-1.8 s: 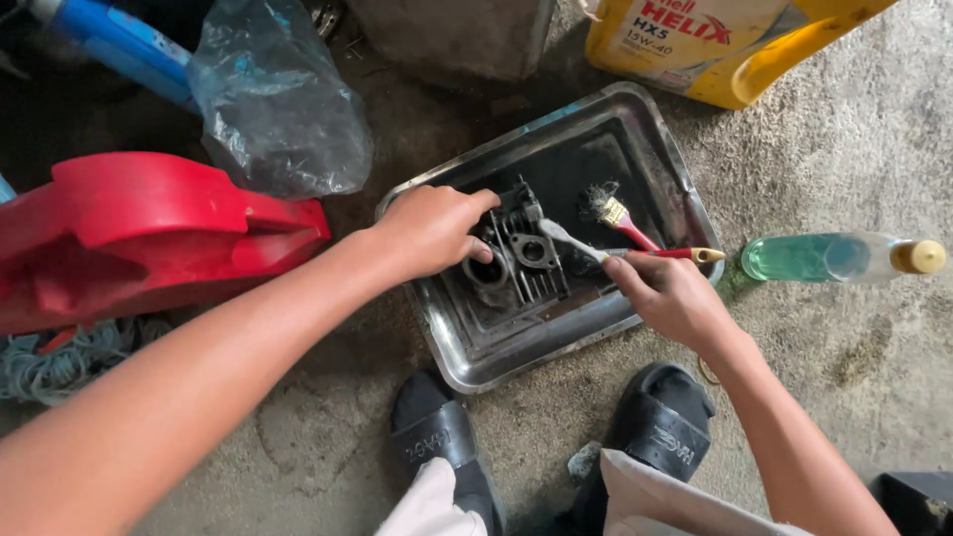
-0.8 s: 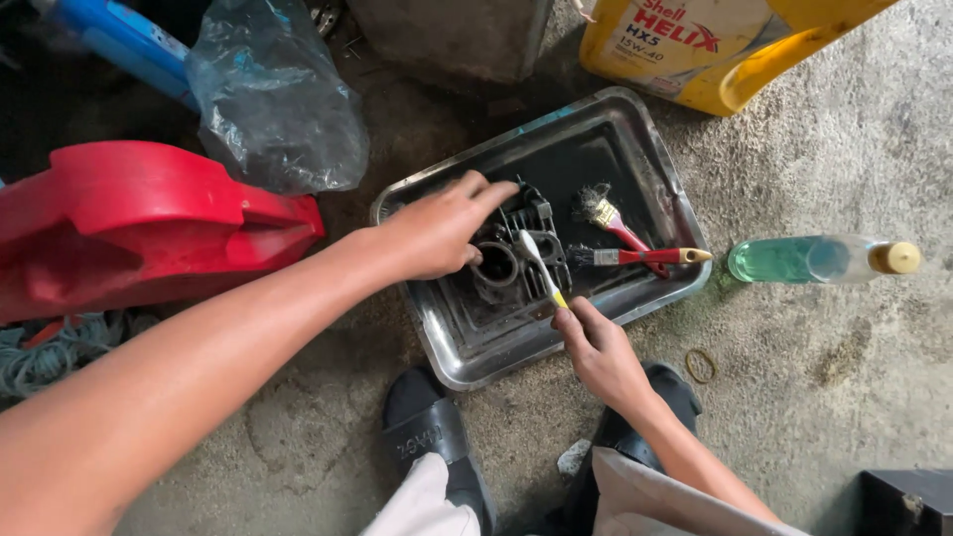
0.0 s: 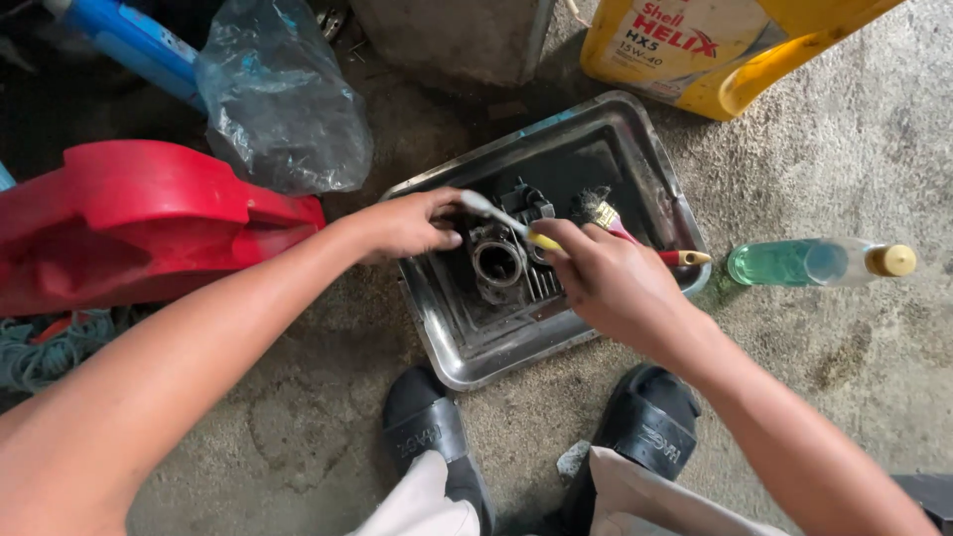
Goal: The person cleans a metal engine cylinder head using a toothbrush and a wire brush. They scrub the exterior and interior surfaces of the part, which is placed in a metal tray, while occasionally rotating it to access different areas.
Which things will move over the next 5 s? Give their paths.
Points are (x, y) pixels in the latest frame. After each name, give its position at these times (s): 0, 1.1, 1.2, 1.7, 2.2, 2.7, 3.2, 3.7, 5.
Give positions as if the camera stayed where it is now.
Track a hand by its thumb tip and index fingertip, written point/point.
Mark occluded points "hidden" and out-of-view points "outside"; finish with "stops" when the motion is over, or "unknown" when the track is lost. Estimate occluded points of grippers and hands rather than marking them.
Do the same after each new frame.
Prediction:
metal engine cylinder head: (512, 253) (528, 272) (533, 274) (559, 262) (592, 251) (584, 243) (579, 244) (579, 243) (571, 242)
white and yellow toothbrush: (530, 234) (570, 297) (571, 304) (616, 327) (630, 309) (632, 288) (628, 297) (612, 313) (585, 302)
left hand: (462, 249)/(476, 200) (478, 278)/(474, 264) (491, 294)/(476, 280) (555, 286)/(528, 267) (612, 263)/(580, 255) (606, 259)/(575, 162) (593, 257)/(566, 162) (586, 257)/(558, 166) (582, 268)/(554, 175)
right hand: (550, 257)/(541, 226) (583, 336)/(581, 303) (585, 341)/(584, 310) (627, 370)/(628, 332) (634, 357)/(634, 321) (644, 326)/(637, 295) (646, 324)/(636, 294) (638, 349)/(625, 316) (617, 326)/(615, 313)

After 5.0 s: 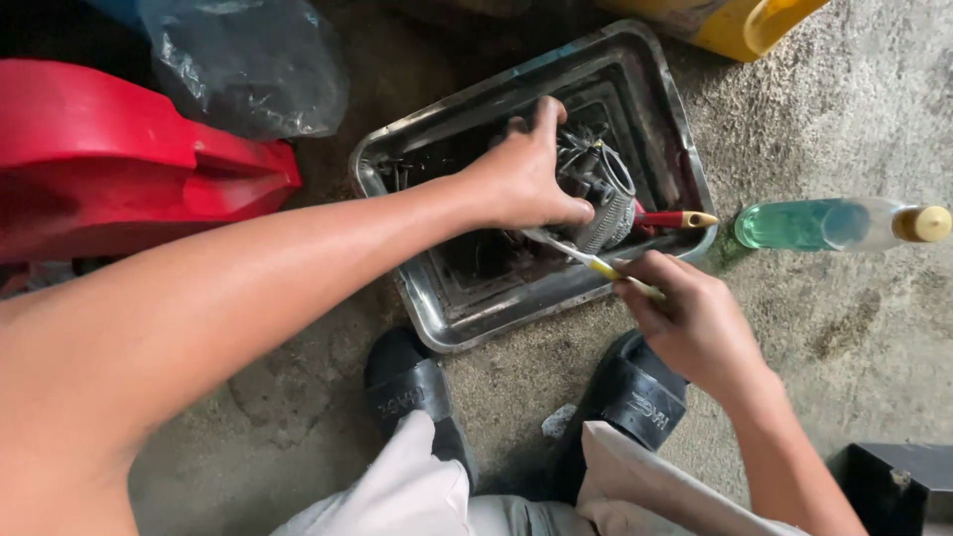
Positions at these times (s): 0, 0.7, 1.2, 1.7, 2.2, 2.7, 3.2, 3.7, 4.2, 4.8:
metal engine cylinder head: (578, 191) (549, 180) (545, 185) (550, 176) (544, 191) (541, 192) (541, 190) (540, 190) (541, 189) (537, 196)
white and yellow toothbrush: (590, 261) (596, 274) (607, 283) (597, 264) (615, 263) (608, 261) (608, 260) (606, 268) (617, 250) (610, 254)
left hand: (590, 221)/(562, 107) (559, 170)/(457, 142) (534, 175)/(521, 193) (549, 156)/(501, 189) (552, 170)/(457, 193) (536, 149)/(493, 193) (537, 150)/(491, 184) (537, 149)/(489, 184) (534, 147)/(492, 183) (533, 155)/(498, 194)
right hand: (625, 289)/(624, 274) (620, 306)/(625, 295) (632, 307)/(630, 300) (615, 284)/(615, 276) (625, 286)/(620, 287) (614, 296)/(596, 293) (618, 295)/(612, 283) (624, 293)/(620, 281) (621, 278)/(620, 269) (618, 281)/(618, 277)

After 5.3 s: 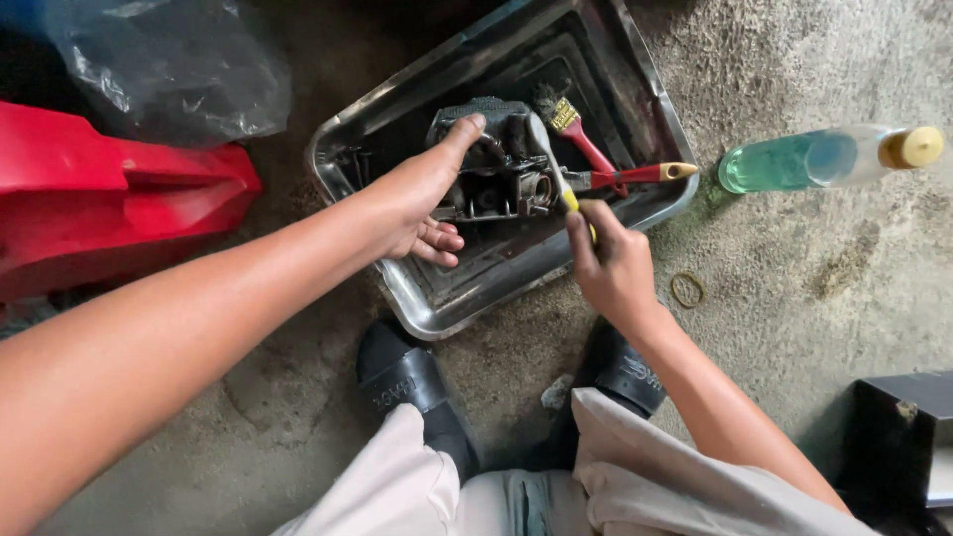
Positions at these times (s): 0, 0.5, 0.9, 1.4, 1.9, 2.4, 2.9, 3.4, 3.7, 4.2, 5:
metal engine cylinder head: (491, 161) (490, 157) (489, 163) (490, 157) (492, 165) (491, 164) (501, 176) (493, 179) (494, 177) (498, 165) (496, 189)
white and yellow toothbrush: (563, 185) (560, 187) (554, 202) (560, 181) (574, 221) (553, 204) (559, 231) (560, 255) (569, 261) (667, 204) (543, 292)
left hand: (475, 127)/(453, 166) (480, 135)/(455, 175) (472, 121)/(451, 177) (475, 113)/(453, 173) (476, 114)/(454, 168) (484, 126)/(455, 185) (510, 151)/(447, 193) (503, 155)/(451, 101) (497, 144)/(455, 107) (499, 141)/(446, 134) (462, 215)/(444, 171)
right hand: (576, 226)/(574, 221) (563, 223)/(562, 222) (564, 240)/(564, 241) (566, 216)/(566, 218) (579, 242)/(579, 241) (576, 248)/(576, 221) (571, 278)/(562, 212) (570, 301)/(570, 243) (575, 312)/(574, 252) (656, 270)/(660, 225) (565, 337)/(544, 281)

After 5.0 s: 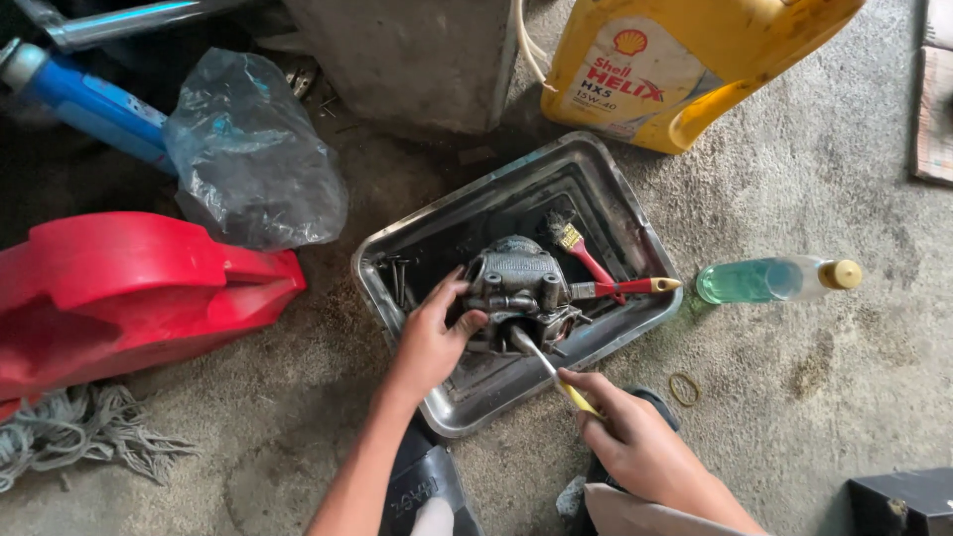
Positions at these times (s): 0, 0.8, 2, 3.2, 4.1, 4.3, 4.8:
metal engine cylinder head: (515, 295) (462, 259) (460, 252) (458, 247) (468, 242) (473, 246) (471, 252)
white and yellow toothbrush: (557, 380) (537, 341) (510, 330) (521, 316) (515, 304) stops
left hand: (490, 314)/(471, 280) (446, 290)/(427, 270) (451, 290)/(429, 275) (444, 279)/(422, 270) (494, 262)/(431, 204) (508, 261)/(436, 193) (513, 265)/(460, 178)
right hand: (579, 419)/(557, 370) (552, 375)/(541, 332) (539, 371)/(526, 332) (545, 348)/(527, 310) (532, 334)/(517, 298) (535, 338)/(516, 298) (540, 329)/(520, 296)

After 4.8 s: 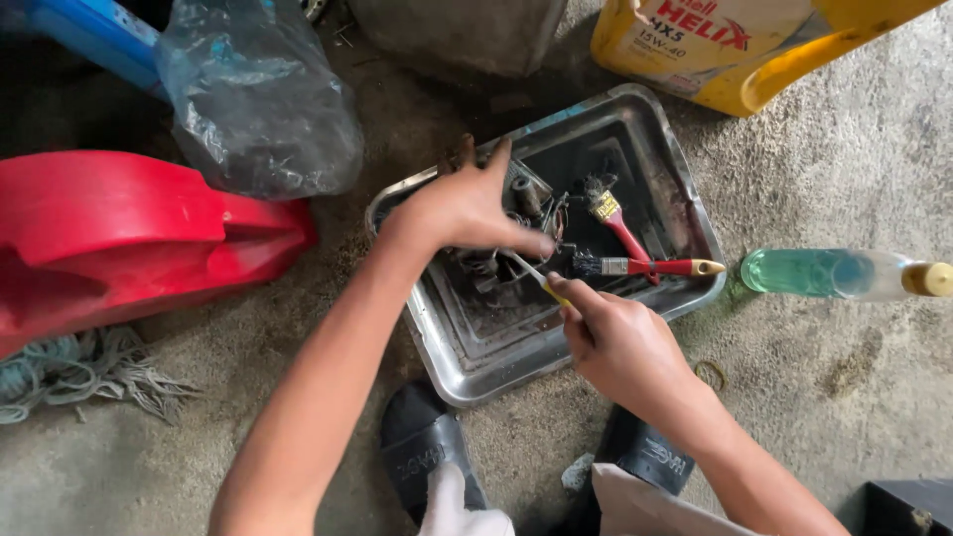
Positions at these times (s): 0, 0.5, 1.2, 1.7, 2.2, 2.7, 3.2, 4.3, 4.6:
metal engine cylinder head: (497, 217) (506, 225) (500, 222) (497, 221) (499, 225) (490, 218) (492, 212) (502, 243) (500, 256)
white and yellow toothbrush: (548, 286) (570, 319) (556, 312) (545, 285) (572, 293) (555, 271) (544, 244) (606, 228) (577, 231)
left hand: (545, 238)/(491, 126) (533, 259)/(511, 156) (524, 269)/(517, 159) (525, 253)/(515, 154) (519, 245)/(500, 146) (503, 232)/(497, 152) (499, 219)/(483, 137) (481, 304)/(498, 190) (481, 327)/(505, 218)
right hand: (570, 317)/(550, 276) (584, 344)/(565, 302) (572, 336)/(562, 309) (567, 325)/(554, 288) (594, 329)/(569, 276) (574, 289)/(556, 268) (565, 258)/(557, 256) (604, 251)/(589, 254) (563, 254)/(556, 275)

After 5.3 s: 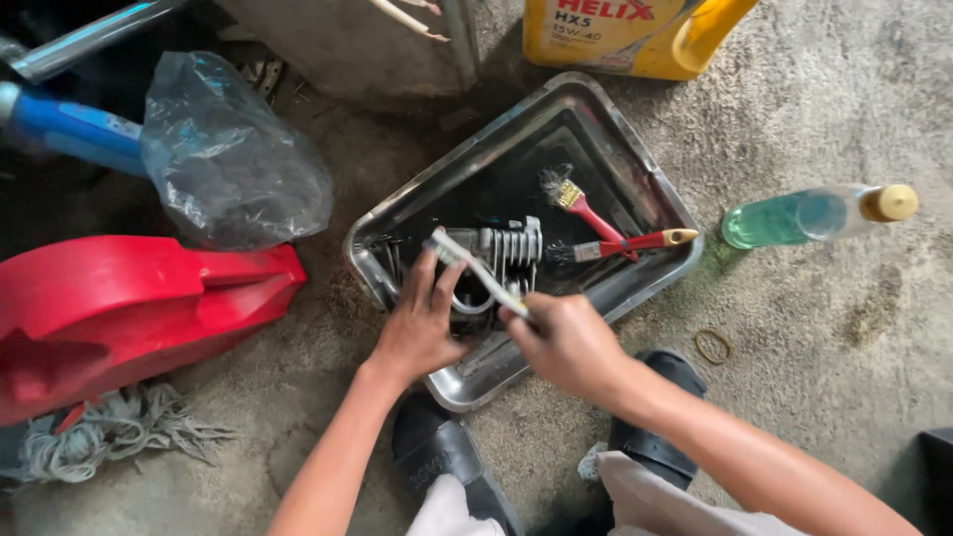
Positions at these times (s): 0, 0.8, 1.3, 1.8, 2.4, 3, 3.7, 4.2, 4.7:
metal engine cylinder head: (484, 271) (517, 284) (520, 282) (516, 282) (551, 308) (520, 296) (510, 315) (505, 291) (468, 273)
white and yellow toothbrush: (500, 293) (520, 339) (590, 317) (593, 330) (648, 276) (615, 244) (598, 261) (600, 228) (561, 256)
left hand: (476, 342)/(461, 255) (483, 322)/(488, 275) (476, 318)/(496, 260) (466, 323)/(487, 262) (512, 346)/(519, 279) (522, 368)/(470, 269) (507, 382)/(450, 311) (496, 317)/(458, 271) (464, 308)/(456, 240)
right hand: (509, 320)/(507, 322) (527, 366)/(544, 369) (623, 354)/(595, 311) (609, 352)/(596, 323) (621, 301)/(611, 291) (575, 287)/(585, 263) (565, 315)/(575, 295) (561, 283)/(572, 264) (572, 283)/(561, 247)

